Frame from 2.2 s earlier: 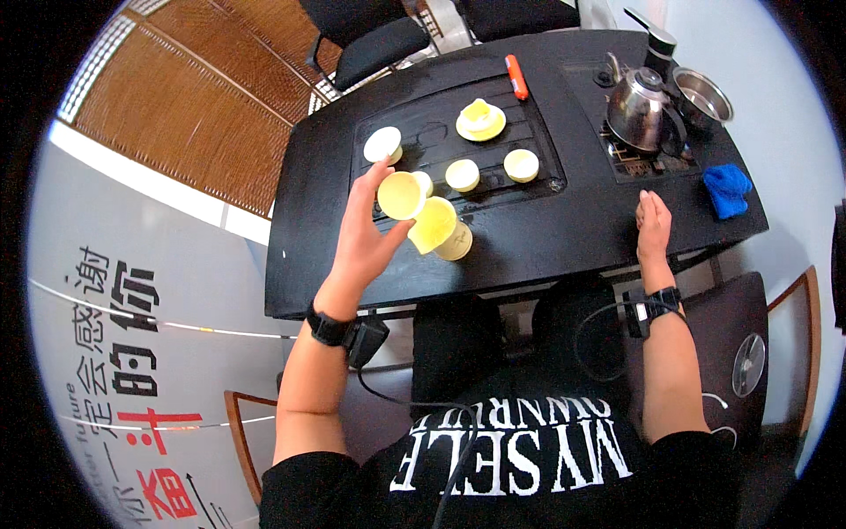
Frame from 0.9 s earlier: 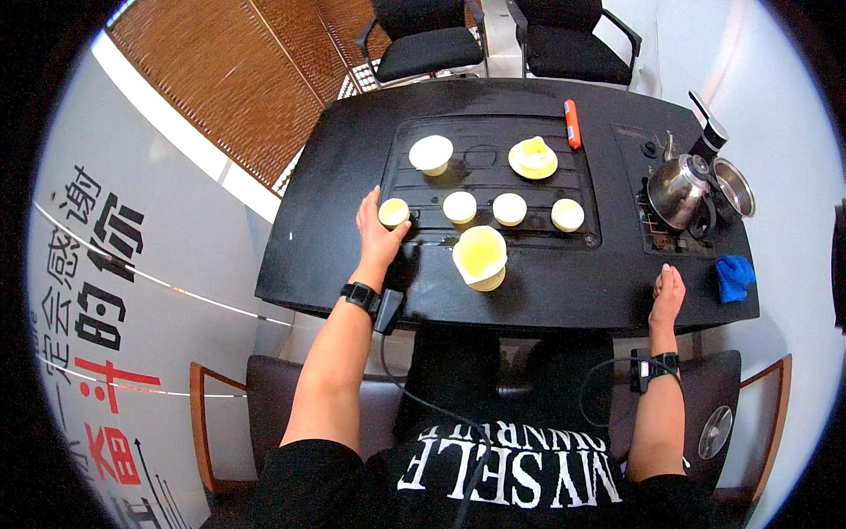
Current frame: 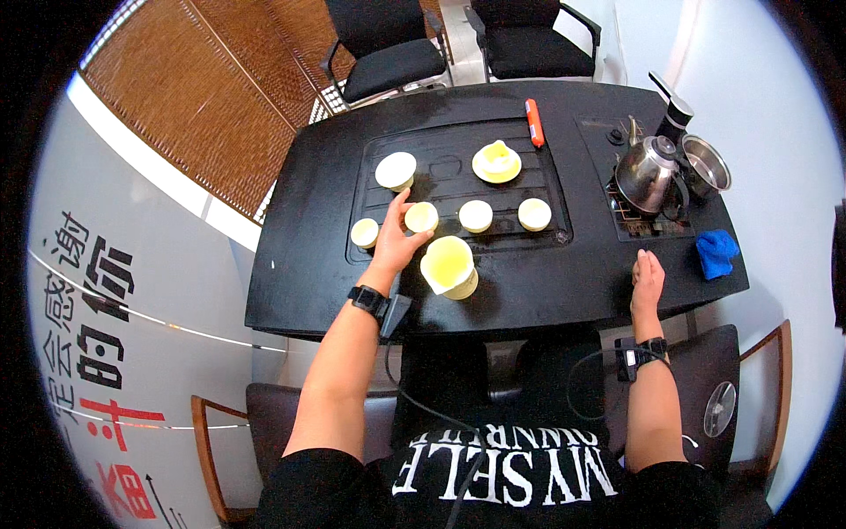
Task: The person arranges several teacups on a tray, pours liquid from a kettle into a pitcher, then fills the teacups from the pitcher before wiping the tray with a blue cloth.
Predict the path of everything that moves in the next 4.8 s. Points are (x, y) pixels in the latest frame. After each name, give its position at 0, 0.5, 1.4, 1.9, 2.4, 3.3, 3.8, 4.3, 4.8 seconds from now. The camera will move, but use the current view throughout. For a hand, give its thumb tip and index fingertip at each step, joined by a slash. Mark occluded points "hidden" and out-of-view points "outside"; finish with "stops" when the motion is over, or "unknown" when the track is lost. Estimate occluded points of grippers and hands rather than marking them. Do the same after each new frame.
small yellow teacup: (422, 218) (410, 213) (433, 226) (434, 218) (436, 209) (413, 216) (417, 222) stops
left hand: (431, 234)/(408, 190) (421, 235)/(389, 172) (436, 249)/(415, 175) (427, 242)/(417, 163) (421, 230)/(427, 152) (418, 236)/(403, 176) (419, 240)/(417, 196) (424, 242)/(421, 197) (451, 243)/(477, 194)

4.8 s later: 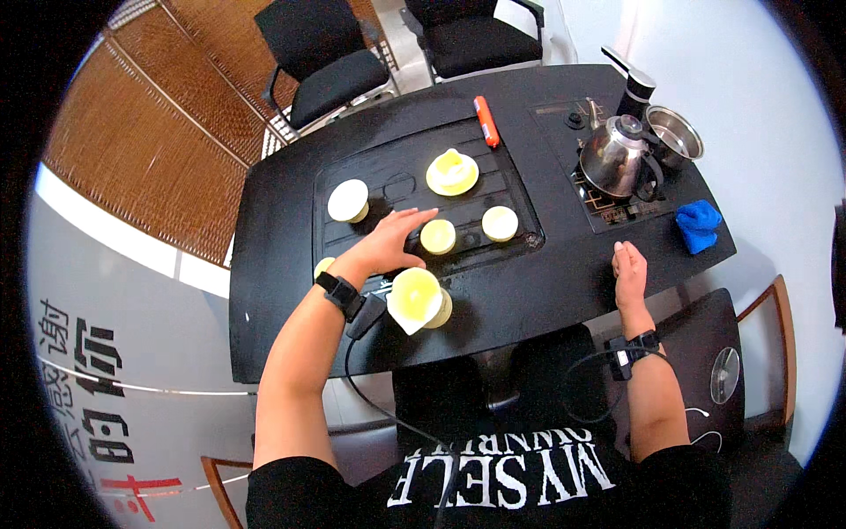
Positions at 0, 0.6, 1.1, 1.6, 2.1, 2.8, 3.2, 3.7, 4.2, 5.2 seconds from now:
small yellow teacup: (438, 237) (439, 236) (402, 226) (378, 263) (382, 279) (377, 267) (371, 259) (367, 254) (384, 259) (407, 235)
left hand: (419, 267)/(438, 211) (431, 260)/(450, 213) (405, 251)/(404, 193) (391, 284)/(366, 219) (391, 298)/(363, 232) (379, 284)/(355, 213) (372, 278)/(353, 199) (363, 269)/(352, 190) (363, 273)/(386, 210) (399, 257)/(413, 207)

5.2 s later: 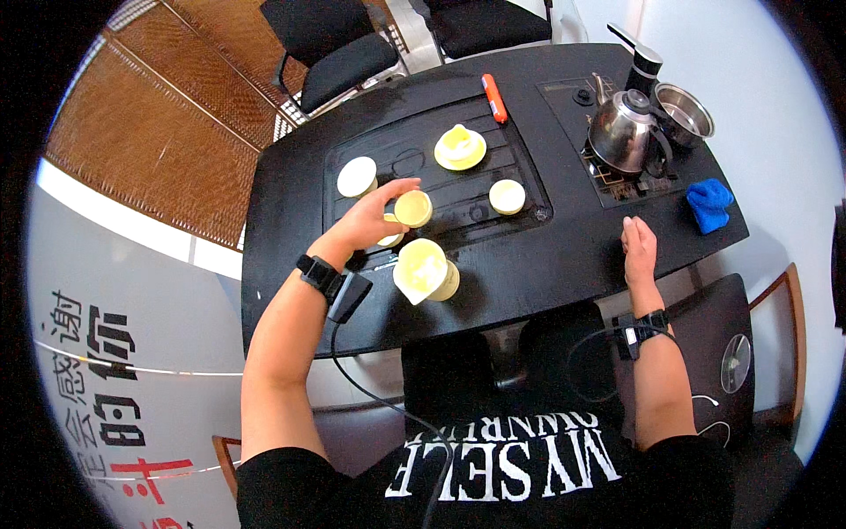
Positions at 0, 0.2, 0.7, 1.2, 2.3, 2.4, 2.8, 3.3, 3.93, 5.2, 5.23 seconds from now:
small yellow teacup: (412, 209) (423, 210) (442, 213) stops
yellow spouted pitcher: (426, 271) (426, 271) (426, 271) (426, 271) (426, 271) (426, 271) (426, 271) (429, 270) (466, 257) (563, 126) (561, 126)
left hand: (405, 232)/(419, 183) (413, 231)/(434, 190) (427, 233)/(456, 196) (401, 229)/(418, 180) (337, 269)/(316, 248) (321, 288)/(302, 273) (306, 298)/(296, 294) stops
right hand: (626, 218)/(631, 240) (628, 220)/(633, 242) (630, 225)/(636, 247) (630, 224)/(635, 245) (622, 217)/(629, 237) (606, 222)/(612, 237) (456, 301)/(445, 234) (434, 296)/(434, 241) (464, 281)/(479, 227) (553, 152)/(581, 108) (552, 153)/(579, 109)

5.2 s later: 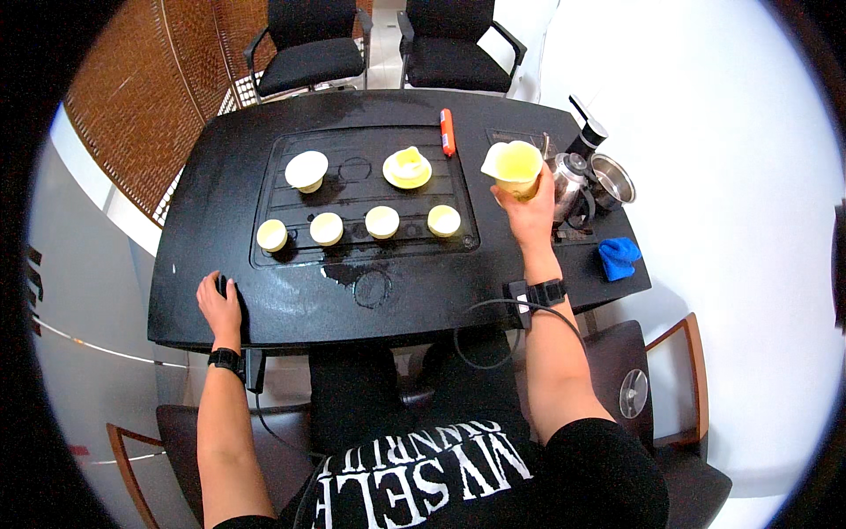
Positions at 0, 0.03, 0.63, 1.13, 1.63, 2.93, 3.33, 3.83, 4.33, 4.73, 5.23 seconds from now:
yellow spouted pitcher: (514, 169) (512, 169) (499, 180) (500, 179) (504, 176) (510, 161) (500, 172) (463, 164) (429, 162) (427, 160) (433, 145)
right hand: (496, 189)/(531, 158) (495, 190)/(529, 159) (489, 202)/(518, 168) (494, 201)/(520, 164) (499, 196)/(525, 159) (506, 181)/(531, 144) (491, 194)/(519, 158) (457, 190)/(486, 148) (438, 185)/(454, 141) (436, 180)/(451, 137) (440, 168)/(456, 122)

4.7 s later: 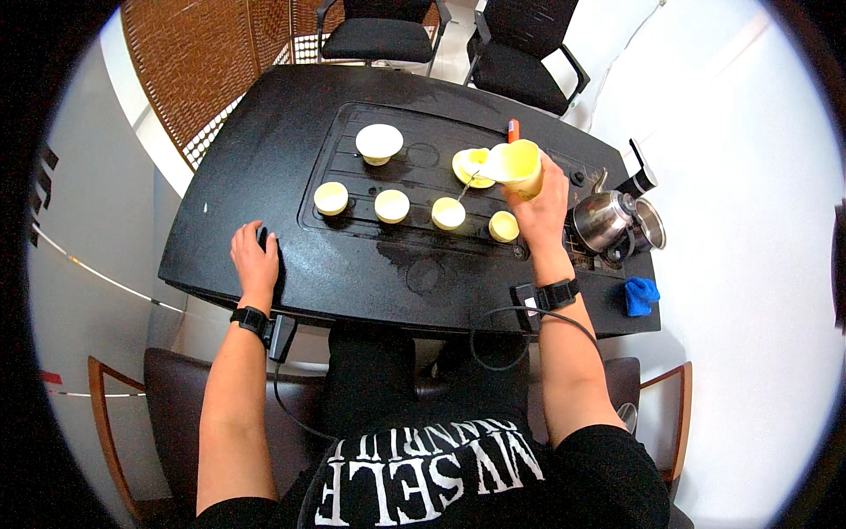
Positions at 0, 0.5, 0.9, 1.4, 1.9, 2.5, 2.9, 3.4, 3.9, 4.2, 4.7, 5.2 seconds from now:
yellow spouted pitcher: (516, 168) (528, 157) (533, 152) (525, 157) (497, 165) (455, 149) (455, 144) (462, 133) (460, 131) (451, 147) (468, 191) (473, 278)
right hand: (511, 188)/(538, 152) (521, 178)/(549, 141) (528, 175)/(556, 136) (517, 177)/(546, 143) (489, 188)/(519, 150) (458, 172)/(478, 130) (458, 165)/(479, 123) (466, 155)/(487, 111) (464, 154)/(486, 111) (450, 173)/(474, 129) (454, 218)/(473, 174) (463, 311)/(454, 243)

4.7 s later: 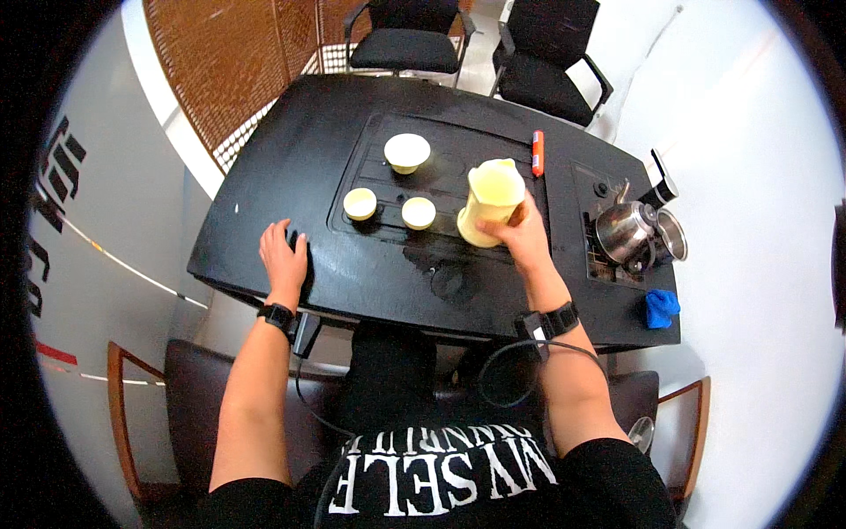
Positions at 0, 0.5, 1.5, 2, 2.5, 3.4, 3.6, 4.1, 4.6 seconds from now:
yellow spouted pitcher: (492, 200) (495, 283) (441, 273) stops
left hand: (301, 237)/(287, 221) (438, 306)/(434, 237) (435, 285)/(413, 247) (402, 288)/(391, 236) (589, 381)/(594, 361) (621, 422)/(618, 418) (676, 498)/(673, 492) outside outside
right hand: (478, 225)/(497, 184) (484, 315)/(478, 250) (504, 279)/(496, 265) (501, 277)/(492, 267) (501, 291)/(504, 294) (492, 272)/(485, 284) (505, 278)/(497, 288) (593, 285)/(577, 284) (642, 150)/(636, 147)

